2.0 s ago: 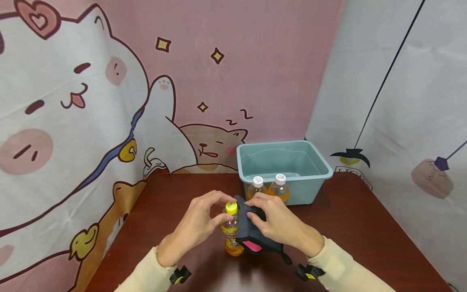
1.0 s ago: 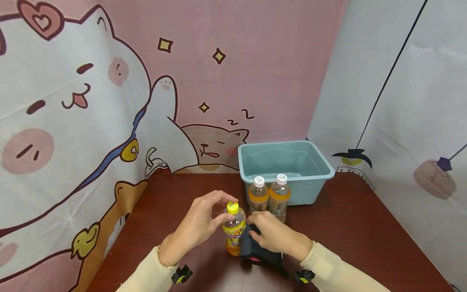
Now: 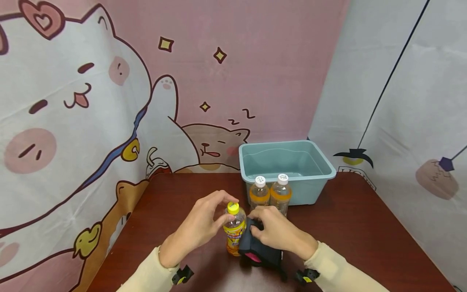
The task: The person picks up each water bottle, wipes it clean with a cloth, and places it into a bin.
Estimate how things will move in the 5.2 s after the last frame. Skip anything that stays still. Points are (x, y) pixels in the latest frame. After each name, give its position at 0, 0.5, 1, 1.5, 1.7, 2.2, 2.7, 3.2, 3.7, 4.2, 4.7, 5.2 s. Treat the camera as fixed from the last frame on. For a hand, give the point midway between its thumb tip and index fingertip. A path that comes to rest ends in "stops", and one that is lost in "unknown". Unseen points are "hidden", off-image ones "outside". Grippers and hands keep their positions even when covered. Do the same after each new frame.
dark gray and pink cloth: (258, 246) (259, 236) (258, 228) (256, 229) (256, 229) (258, 236) (260, 250) (260, 253) (258, 250) (258, 241) (257, 232) (255, 225)
right hand: (254, 224) (254, 217) (249, 211) (248, 214) (249, 214) (253, 220) (252, 235) (252, 243) (250, 235) (251, 226) (250, 217) (247, 211)

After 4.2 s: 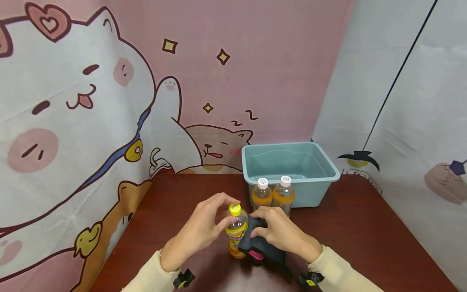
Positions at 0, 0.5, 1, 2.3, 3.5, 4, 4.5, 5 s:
dark gray and pink cloth: (260, 243) (259, 234) (258, 227) (260, 250) (259, 248) (260, 239) (259, 229) (260, 229)
right hand: (253, 228) (253, 219) (249, 213) (252, 236) (252, 232) (252, 223) (249, 214) (254, 213)

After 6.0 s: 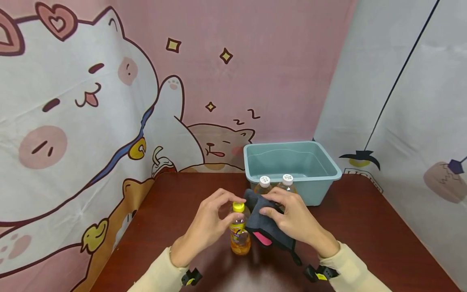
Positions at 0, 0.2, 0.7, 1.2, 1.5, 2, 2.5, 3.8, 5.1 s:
dark gray and pink cloth: (266, 223) (266, 222) (263, 226) (263, 226) (264, 227) (266, 236) (266, 245) (264, 244) (261, 224)
right hand: (263, 207) (263, 205) (255, 209) (256, 211) (257, 212) (259, 220) (258, 230) (257, 225) (255, 209)

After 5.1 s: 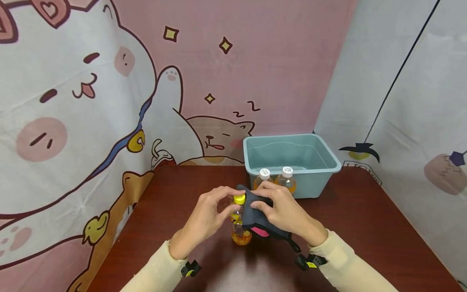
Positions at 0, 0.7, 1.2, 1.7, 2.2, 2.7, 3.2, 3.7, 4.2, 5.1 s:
dark gray and pink cloth: (261, 217) (264, 225) (265, 242) (264, 245) (262, 234) (262, 224) (260, 218) (261, 219) (263, 224) (264, 244)
right hand: (255, 202) (259, 211) (257, 229) (257, 230) (256, 217) (256, 207) (252, 201) (255, 202) (258, 208) (256, 229)

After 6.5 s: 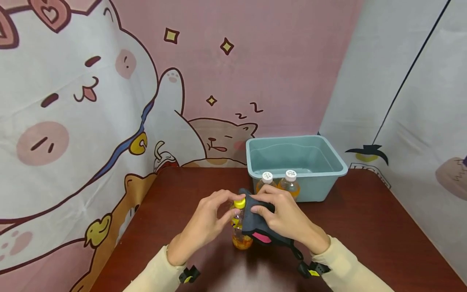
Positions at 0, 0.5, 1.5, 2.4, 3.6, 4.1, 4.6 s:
yellow-capped drink bottle: (239, 225) (239, 226) (239, 222) (228, 201) (221, 179) (221, 175) (221, 174)
dark gray and pink cloth: (262, 223) (262, 223) (271, 230) (268, 233) (265, 235) (267, 235) (269, 234)
left hand: (248, 207) (249, 208) (247, 204) (235, 182) (228, 160) (228, 157) (233, 155)
right hand: (254, 205) (258, 206) (268, 214) (267, 220) (265, 223) (267, 223) (270, 222)

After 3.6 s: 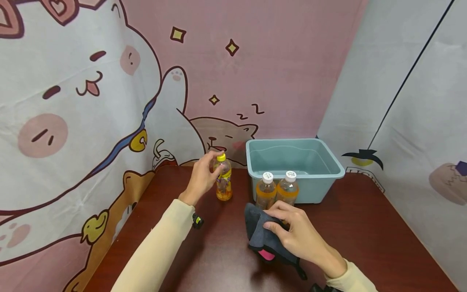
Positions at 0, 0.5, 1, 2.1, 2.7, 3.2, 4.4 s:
dark gray and pink cloth: (266, 234) (267, 233) (270, 233) (273, 234) (273, 234) (274, 233) (276, 220)
white-capped bottle with orange label: (266, 194) (266, 194) (266, 194) (269, 192) (267, 194) (257, 202) (248, 214)
left hand: (229, 160) (229, 157) (235, 154) (277, 183) (271, 185) (259, 188) (252, 196)
right hand: (266, 222) (268, 222) (271, 221) (274, 221) (274, 221) (276, 221) (280, 205)

